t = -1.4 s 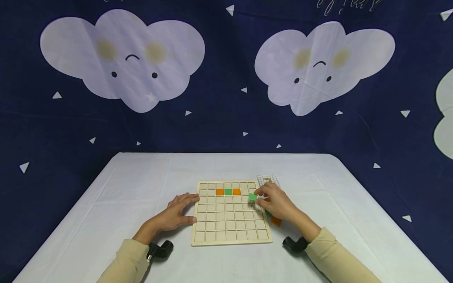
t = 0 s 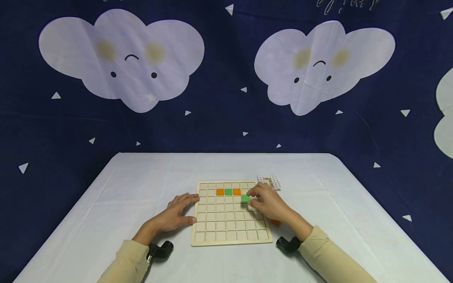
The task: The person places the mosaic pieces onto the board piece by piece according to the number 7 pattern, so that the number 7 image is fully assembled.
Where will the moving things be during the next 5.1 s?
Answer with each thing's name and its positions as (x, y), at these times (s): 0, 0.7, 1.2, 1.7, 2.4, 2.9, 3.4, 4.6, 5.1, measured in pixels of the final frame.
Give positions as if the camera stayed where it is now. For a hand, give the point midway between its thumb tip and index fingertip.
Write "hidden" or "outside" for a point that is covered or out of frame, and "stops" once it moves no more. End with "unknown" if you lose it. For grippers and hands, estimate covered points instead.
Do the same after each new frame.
right hand: (248, 200) (246, 200) (244, 200) (244, 199) (244, 196) (241, 195) (240, 196) stops

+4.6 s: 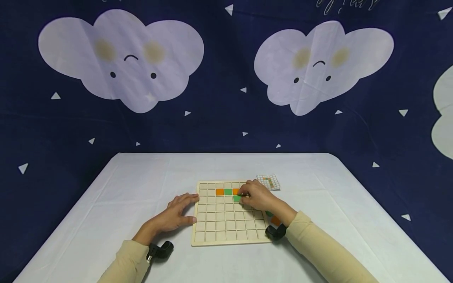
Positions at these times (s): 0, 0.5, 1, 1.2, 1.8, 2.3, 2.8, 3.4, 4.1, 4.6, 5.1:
right hand: (239, 199) (239, 200) (239, 199) (240, 199) (243, 199) (248, 200) (251, 200) (255, 201) (262, 202) (265, 203) (268, 203)

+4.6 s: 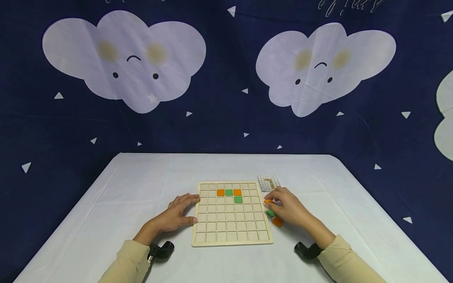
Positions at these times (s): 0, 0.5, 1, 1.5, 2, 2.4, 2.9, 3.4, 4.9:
right hand: (266, 204) (269, 204) (272, 205) (274, 211) (276, 216) (278, 218) (278, 219) (277, 221) (281, 221)

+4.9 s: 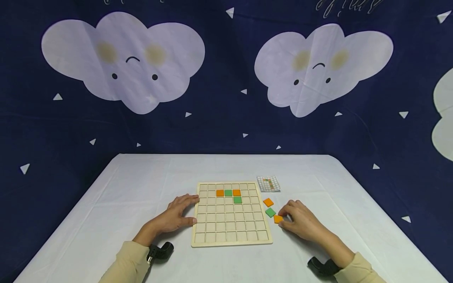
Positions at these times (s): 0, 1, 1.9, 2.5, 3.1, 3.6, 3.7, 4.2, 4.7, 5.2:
orange square mosaic tile: (278, 219) (277, 218) (266, 212) (258, 210) (254, 208) (251, 206) (251, 206) (249, 205) (247, 205) (245, 205)
right hand: (280, 221) (279, 219) (268, 214) (260, 211) (256, 210) (254, 208) (254, 207) (252, 207) (250, 206) (247, 206)

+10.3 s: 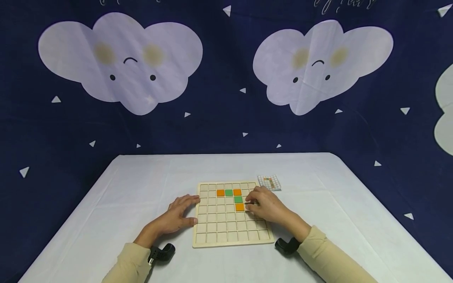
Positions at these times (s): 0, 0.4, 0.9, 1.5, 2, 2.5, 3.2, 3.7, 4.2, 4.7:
right hand: (247, 205) (254, 199) (260, 195) (268, 194) (272, 194) (273, 196) (274, 203) (274, 211) stops

